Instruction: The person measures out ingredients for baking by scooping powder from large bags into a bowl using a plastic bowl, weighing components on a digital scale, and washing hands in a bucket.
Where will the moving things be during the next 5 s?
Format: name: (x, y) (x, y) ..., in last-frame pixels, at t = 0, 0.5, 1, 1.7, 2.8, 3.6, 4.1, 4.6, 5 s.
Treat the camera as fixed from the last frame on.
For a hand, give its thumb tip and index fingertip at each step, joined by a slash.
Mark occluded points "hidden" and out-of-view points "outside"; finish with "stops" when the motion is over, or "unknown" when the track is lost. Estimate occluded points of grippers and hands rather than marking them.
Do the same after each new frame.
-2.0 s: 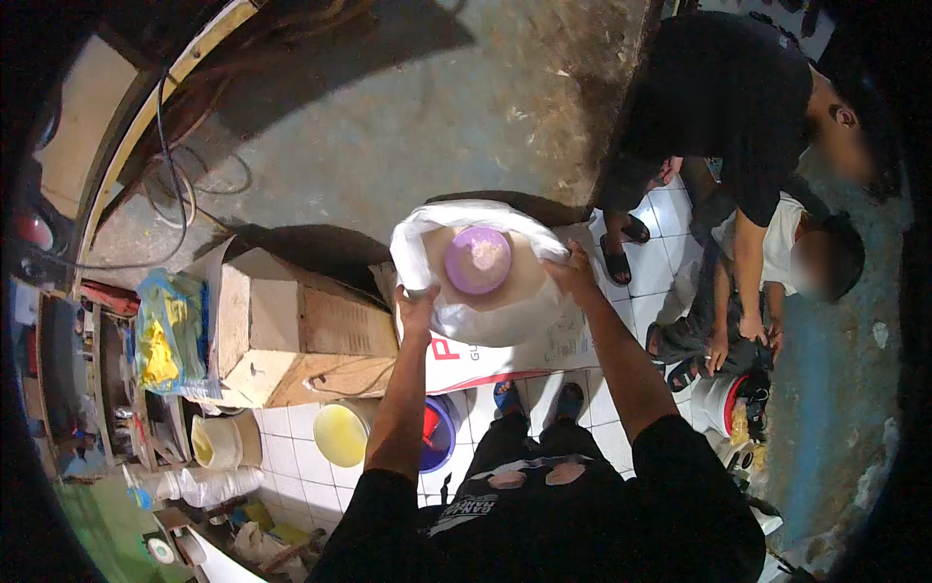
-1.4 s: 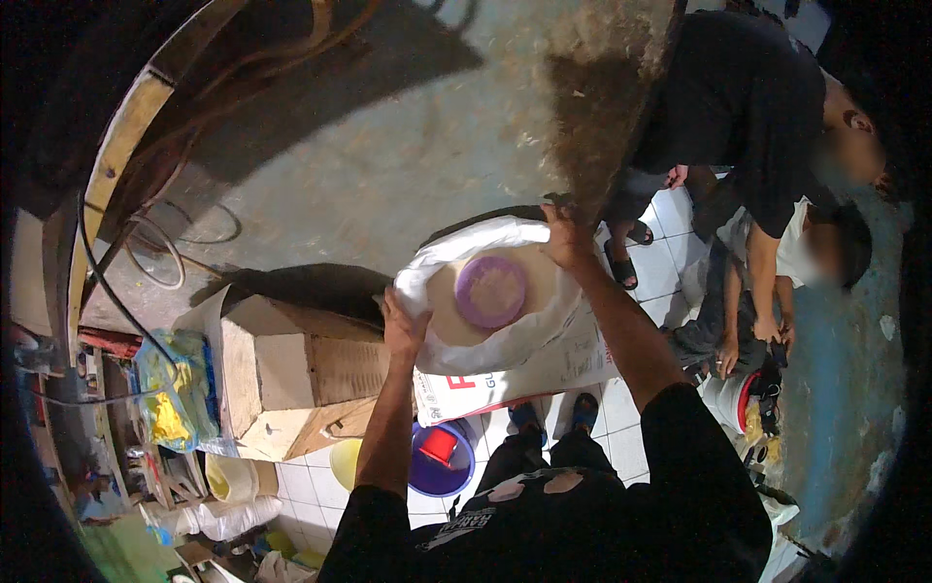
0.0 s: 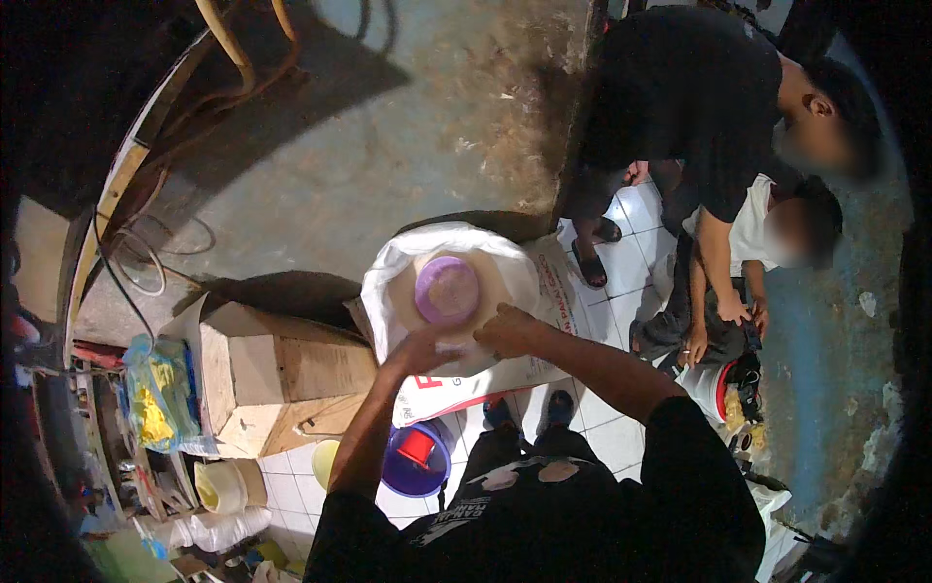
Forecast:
open white sugar sack: (450, 299) (431, 300) (440, 300) stops
light purple plastic bowl: (447, 290) (447, 290) (447, 290) (447, 290) (447, 290) (412, 301) (405, 300) (435, 279) (424, 321)
left hand: (447, 352)/(441, 322) (458, 377)/(443, 351) (457, 488)/(444, 486) (450, 532)/(450, 527) (445, 546)/(446, 543) (472, 549)/(475, 546) (474, 543)/(477, 540) (470, 539)/(472, 535) (481, 544)/(484, 540)
right hand: (494, 358)/(481, 341) (507, 389)/(495, 367) (616, 434)/(629, 440) (579, 438)/(580, 428) (447, 362)/(445, 336) (425, 301)/(435, 285) (432, 307)/(404, 287) (460, 285)/(433, 264) (441, 309)/(442, 306)

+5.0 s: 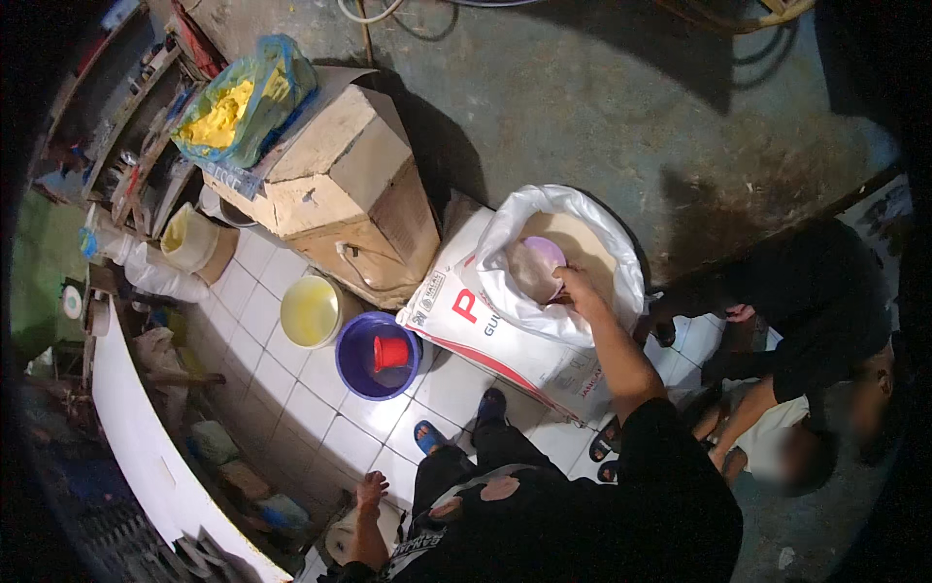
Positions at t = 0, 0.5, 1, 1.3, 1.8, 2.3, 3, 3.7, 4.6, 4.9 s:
light purple plastic bowl: (537, 267) (546, 257) (571, 258) (578, 255) (567, 255) (571, 256) (394, 333) (292, 288) (319, 304) (557, 266)
left hand: (379, 473)/(381, 472) (365, 467)/(367, 464) (364, 461)/(366, 458) (365, 472)/(367, 470) (364, 485)/(366, 482) (367, 487)/(372, 486) (347, 490)/(355, 490) (302, 498)/(311, 498) (298, 447)/(304, 446) (313, 430)/(319, 428)
right hand: (557, 271)/(556, 270) (568, 267)/(563, 265) (596, 273)/(597, 263) (601, 278)/(592, 269) (591, 277)/(580, 268) (595, 279)/(584, 267) (412, 341)/(409, 332) (292, 299)/(289, 270) (336, 318)/(348, 302) (565, 286)/(596, 265)

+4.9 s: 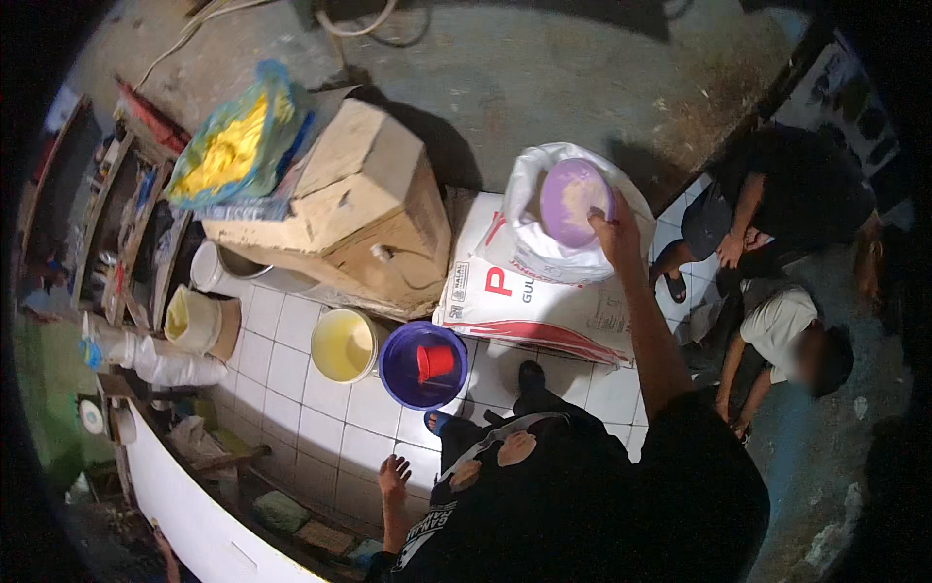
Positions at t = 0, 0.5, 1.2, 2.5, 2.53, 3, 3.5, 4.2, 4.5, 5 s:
light purple plastic bowl: (575, 203) (581, 193) (548, 214) (568, 204) (570, 204) (574, 208) (543, 220) (572, 214) (578, 207) (567, 199)
left hand: (389, 456)/(392, 454) (409, 474)/(410, 475) (422, 471)/(423, 470) (432, 495)/(431, 490) (434, 495)/(432, 489) (429, 493)/(431, 493) (434, 504)/(438, 505) (429, 474)/(432, 473) (427, 462)/(427, 461) (430, 477)/(431, 476)
right hand: (590, 213)/(605, 192) (586, 211)/(590, 187) (563, 217)/(559, 215) (593, 218)/(583, 213) (594, 218)/(584, 212) (592, 205)/(592, 196) (559, 224)/(559, 218) (588, 210)/(587, 204) (603, 206)/(601, 194) (596, 207)/(585, 201)

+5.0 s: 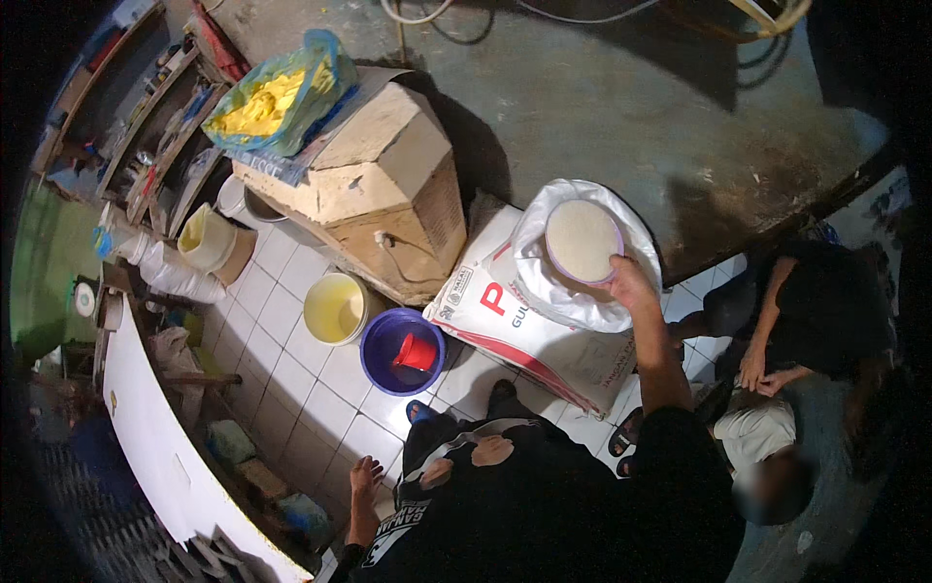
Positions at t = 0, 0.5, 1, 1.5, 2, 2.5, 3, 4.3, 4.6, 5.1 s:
light purple plastic bowl: (584, 242) (440, 287) (337, 287) (283, 280) (350, 268) (603, 249) (559, 246) (584, 247) (552, 254) (583, 235)
left hand: (369, 458)/(371, 457) (346, 467)/(353, 467) (304, 481)/(314, 482) (316, 479)/(326, 480) (325, 451)/(331, 450) (354, 448)/(357, 447) (346, 472)/(353, 475) (360, 480)/(365, 480) (362, 490)/(364, 490) (368, 449)/(372, 448)
right hand: (610, 259)/(603, 249) (459, 290)/(457, 287) (330, 283)/(340, 256) (287, 298)/(269, 272) (354, 283)/(370, 260) (610, 259)/(637, 240) (575, 256)/(584, 248) (601, 251)/(606, 238) (575, 261)/(579, 254) (608, 244)/(604, 238)

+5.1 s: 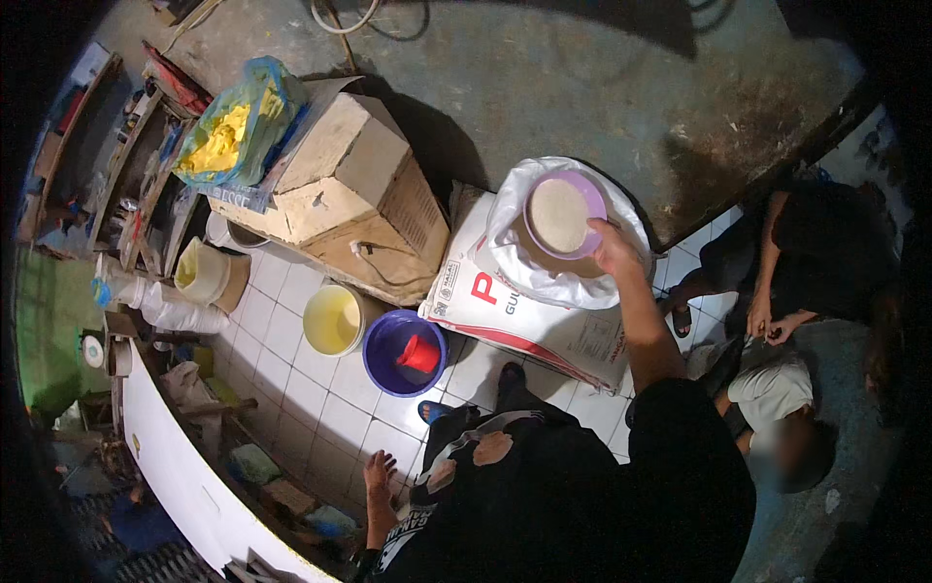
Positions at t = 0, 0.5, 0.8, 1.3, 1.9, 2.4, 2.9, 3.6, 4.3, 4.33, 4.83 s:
light purple plastic bowl: (565, 214) (429, 299) (346, 329) (301, 292) (302, 288) (569, 258) (543, 241) hidden hidden hidden hidden
left hand: (379, 452)/(384, 450) (370, 464)/(375, 462) (356, 482)/(364, 482) (325, 485)/(333, 485) (332, 482)/(340, 482) (345, 463)/(350, 461) (354, 506)/(359, 504) (287, 489)/(294, 488) (181, 404)/(180, 405) (172, 386)/(171, 386) (142, 244)/(136, 234)
right hand: (591, 221)/(587, 214) (451, 294)/(446, 292) (353, 321)/(356, 315) (299, 306)/(290, 277) (294, 296)/(303, 270) (575, 297)/(592, 268) (504, 335)/(505, 348) (370, 365)/(372, 367) (215, 307)/(219, 296) (204, 301)/(211, 293) (136, 238)/(136, 248)

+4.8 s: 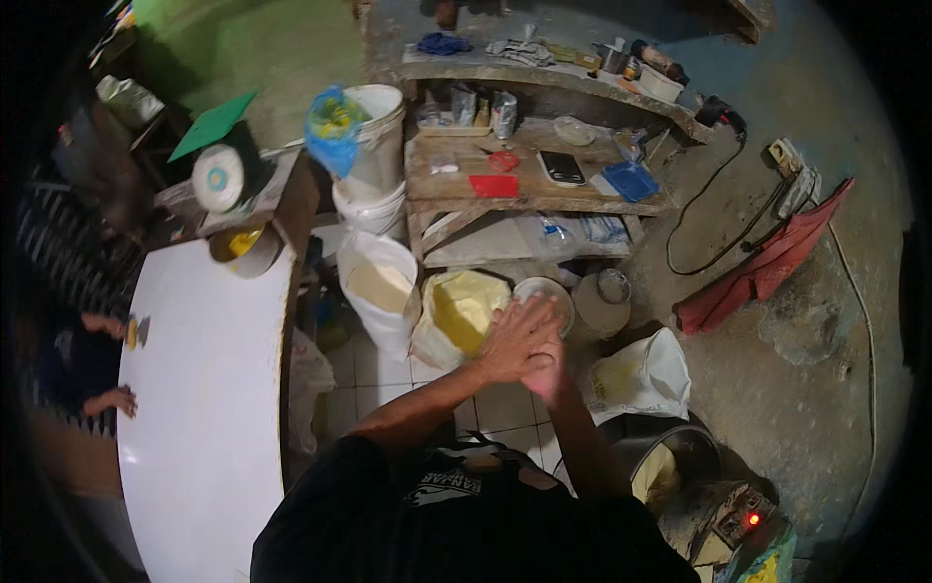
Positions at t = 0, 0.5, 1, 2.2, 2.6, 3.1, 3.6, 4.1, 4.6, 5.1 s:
clear plastic bowl: (574, 130) (574, 130) (573, 132) (571, 158) (559, 157) stops
left hand: (554, 358)/(562, 315) (380, 377)/(384, 381) (415, 379)/(414, 387) (529, 158)/(528, 167) (528, 155)/(521, 165) (529, 154)/(526, 167) (531, 161)/(526, 171) (530, 162)/(524, 173) (523, 188)/(516, 192) (473, 214)/(468, 218)
right hand: (552, 316)/(518, 305) (588, 194)/(586, 185) (579, 144)/(581, 147) (589, 162)/(582, 166) (576, 157)/(573, 160) (589, 155)/(578, 169) (588, 161)/(576, 174) (583, 165)/(575, 176) (585, 193)/(584, 188) (556, 199)/(555, 182)

